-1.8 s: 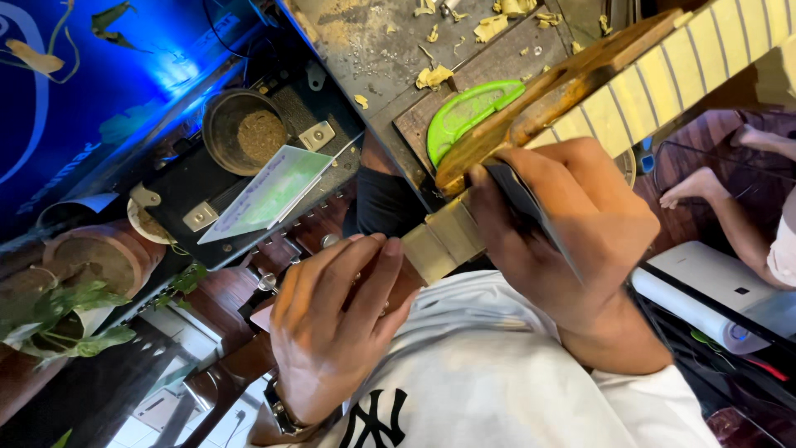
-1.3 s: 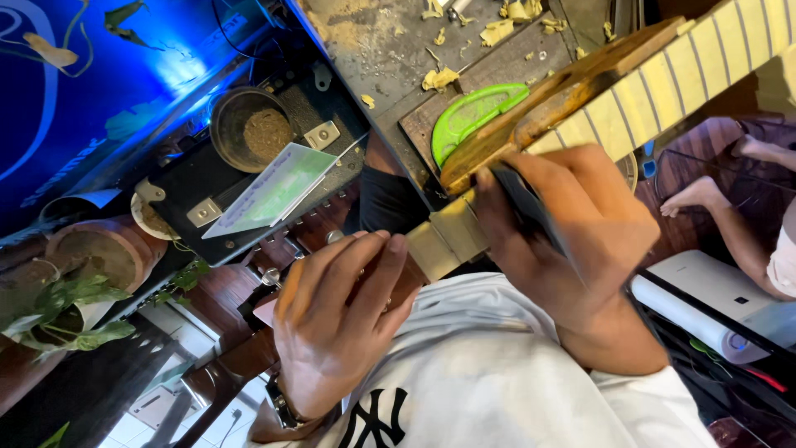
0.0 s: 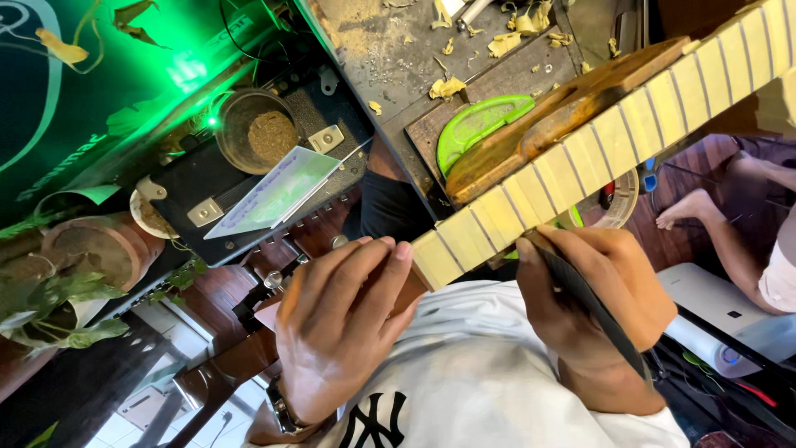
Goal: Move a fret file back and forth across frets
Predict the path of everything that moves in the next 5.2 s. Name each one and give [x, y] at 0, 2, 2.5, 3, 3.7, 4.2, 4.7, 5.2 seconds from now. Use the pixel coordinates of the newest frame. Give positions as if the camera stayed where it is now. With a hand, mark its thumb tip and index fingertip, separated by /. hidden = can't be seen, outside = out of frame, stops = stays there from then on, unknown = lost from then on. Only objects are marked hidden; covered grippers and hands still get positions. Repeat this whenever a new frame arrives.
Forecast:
small wooden-handled fret file: [540, 243] [568, 362] [570, 345] [575, 338] [601, 335] [588, 312] [594, 327] [598, 328]
dark gray sandpaper strip: [593, 305] [635, 362] [633, 348] [643, 335] [668, 309] [639, 287] [645, 295] [636, 293]
left hand: [415, 280]/[403, 249] [567, 378]/[522, 375] [562, 363]/[518, 364] [566, 354]/[523, 353] [578, 345]/[548, 351] [570, 324]/[545, 327] [575, 332]/[557, 337] [591, 343]/[588, 326]
right hand: [531, 240]/[546, 232] [784, 213]/[744, 175] unknown

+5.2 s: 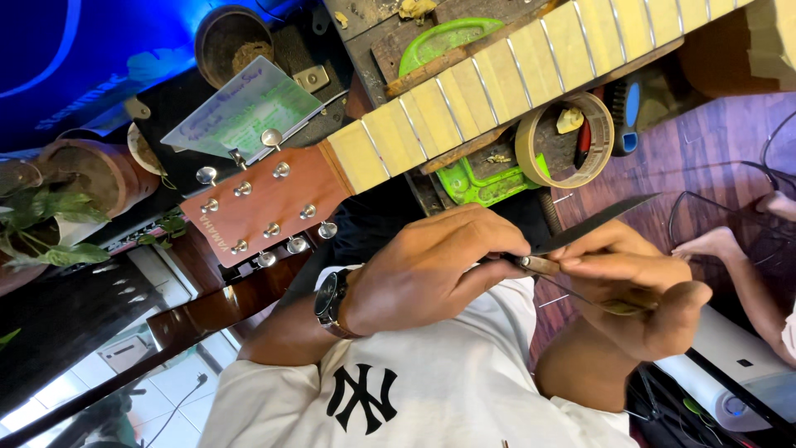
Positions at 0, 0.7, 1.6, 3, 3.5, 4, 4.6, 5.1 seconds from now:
small wooden-handled fret file: [541, 265] [537, 260] hidden [451, 160] [456, 161] [476, 183] [445, 144] [428, 114]
dark gray sandpaper strip: [587, 227] [595, 222] [551, 315] [518, 215] [517, 215] [534, 248] [495, 211] [483, 174]
left hand: [524, 271]/[523, 251] [521, 261]/[516, 249] [508, 266]/[500, 273] [345, 191]/[316, 131] [332, 186]/[312, 132] [333, 190]/[314, 134] [323, 166]/[320, 130] [322, 167]/[318, 130]
right hand: [701, 294]/[576, 270] [734, 330]/[584, 272] [518, 270]/[504, 253] [434, 158]/[459, 194] [443, 156]/[461, 193] [458, 189]/[477, 195] [433, 142]/[457, 135] [418, 114]/[442, 104]

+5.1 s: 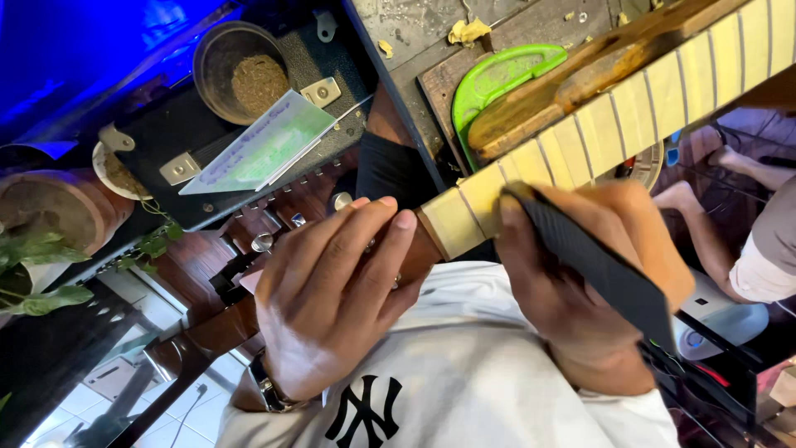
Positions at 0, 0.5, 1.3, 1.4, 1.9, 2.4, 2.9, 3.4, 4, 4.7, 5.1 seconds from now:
small wooden-handled fret file: [520, 193] [511, 170] [530, 214] [504, 159] [511, 177] [518, 194] [524, 209] [523, 217] [493, 168] [559, 305] [557, 358]
dark gray sandpaper strip: [595, 264] [583, 240] [592, 290] [563, 220] [560, 244] [558, 246] [573, 278] [575, 294] [523, 215] [636, 349] [613, 367]
left hand: [415, 258]/[406, 220] [412, 247]/[405, 222] [420, 258]/[407, 220] [408, 252]/[406, 220] [424, 259]/[409, 224] [423, 257]/[408, 223] [428, 262]/[406, 223] [432, 265]/[409, 222] [427, 269]/[407, 226] [462, 323]/[406, 254] [555, 395]/[547, 344]
right hand: [509, 194]/[535, 182] [497, 176]/[527, 163] [517, 214]/[541, 201] [497, 170]/[519, 163] [503, 196]/[523, 181] [504, 196]/[522, 184] [510, 221]/[534, 199] [508, 230]/[537, 204] [491, 185]/[512, 166] [544, 303]/[566, 292] [545, 384]/[553, 336]

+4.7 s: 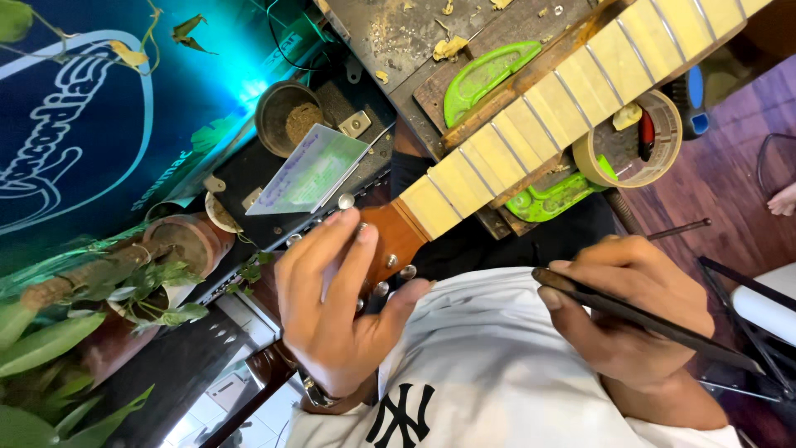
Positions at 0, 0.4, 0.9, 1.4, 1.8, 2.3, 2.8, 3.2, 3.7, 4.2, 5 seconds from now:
small wooden-handled fret file: [560, 281] [560, 334] [568, 308] [557, 311] [563, 319] [534, 289] [507, 260] [485, 236] [489, 237] [429, 165] [470, 228]
dark gray sandpaper strip: [647, 321] [622, 341] [650, 357] [640, 358] [637, 339] [553, 390] [477, 380] [563, 295] [561, 296] [495, 210] [522, 300]
left hand: [433, 287]/[382, 230] [535, 358]/[529, 310] [549, 333]/[543, 312] [555, 331]/[536, 308] [548, 337]/[537, 311] [500, 366]/[501, 340] [415, 353]/[433, 351] [374, 269]/[356, 247] [405, 269]/[351, 218] [397, 259]/[359, 210] [388, 253]/[362, 209]
right hand: [546, 281]/[565, 267] [550, 361]/[552, 311] [554, 322]/[572, 307] [546, 322]/[571, 301] [556, 347]/[578, 302] [517, 345]/[508, 321] [479, 333]/[470, 305] [479, 246]/[492, 232] [482, 239]/[495, 231] [422, 181]/[449, 169] [465, 229]/[475, 215]

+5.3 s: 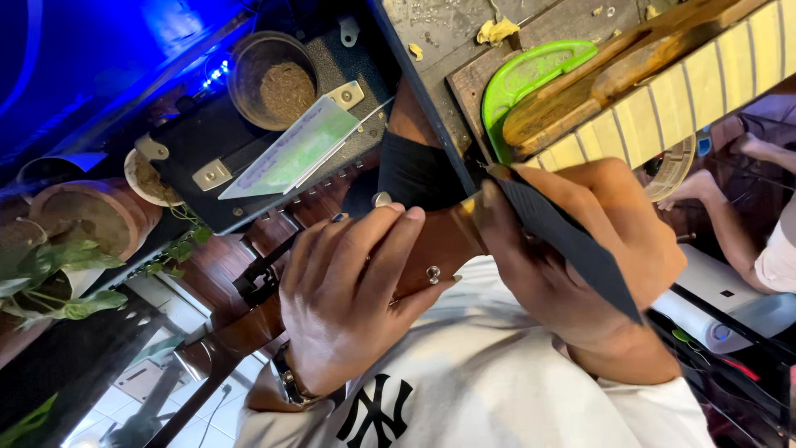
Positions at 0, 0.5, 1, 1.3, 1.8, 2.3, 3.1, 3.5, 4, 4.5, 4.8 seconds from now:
small wooden-handled fret file: [500, 173] [501, 169] [499, 169] [532, 238] [534, 242] [534, 242] [498, 165] [512, 196] [572, 285] [574, 335] [578, 326]
dark gray sandpaper strip: [570, 243] [563, 235] [543, 227] [597, 317] [595, 326] [593, 323] [563, 221] [575, 260] [629, 322] [625, 319] [616, 318]
left hand: [456, 267]/[416, 216] [457, 265]/[419, 214] [457, 275]/[417, 215] [457, 272]/[417, 215] [458, 272]/[419, 216] [458, 277]/[417, 216] [456, 273]/[418, 219] [456, 280]/[421, 217] [473, 286]/[426, 221] [644, 418]/[605, 330] [627, 337]/[628, 327]
right hand: [495, 191]/[517, 181] [491, 187]/[519, 179] [490, 185]/[514, 182] [516, 244]/[547, 218] [517, 258]/[549, 230] [516, 254]/[547, 233] [491, 182]/[517, 174] [505, 205]/[531, 192] [561, 282]/[572, 278] [571, 344]/[559, 332] [553, 342]/[542, 322]

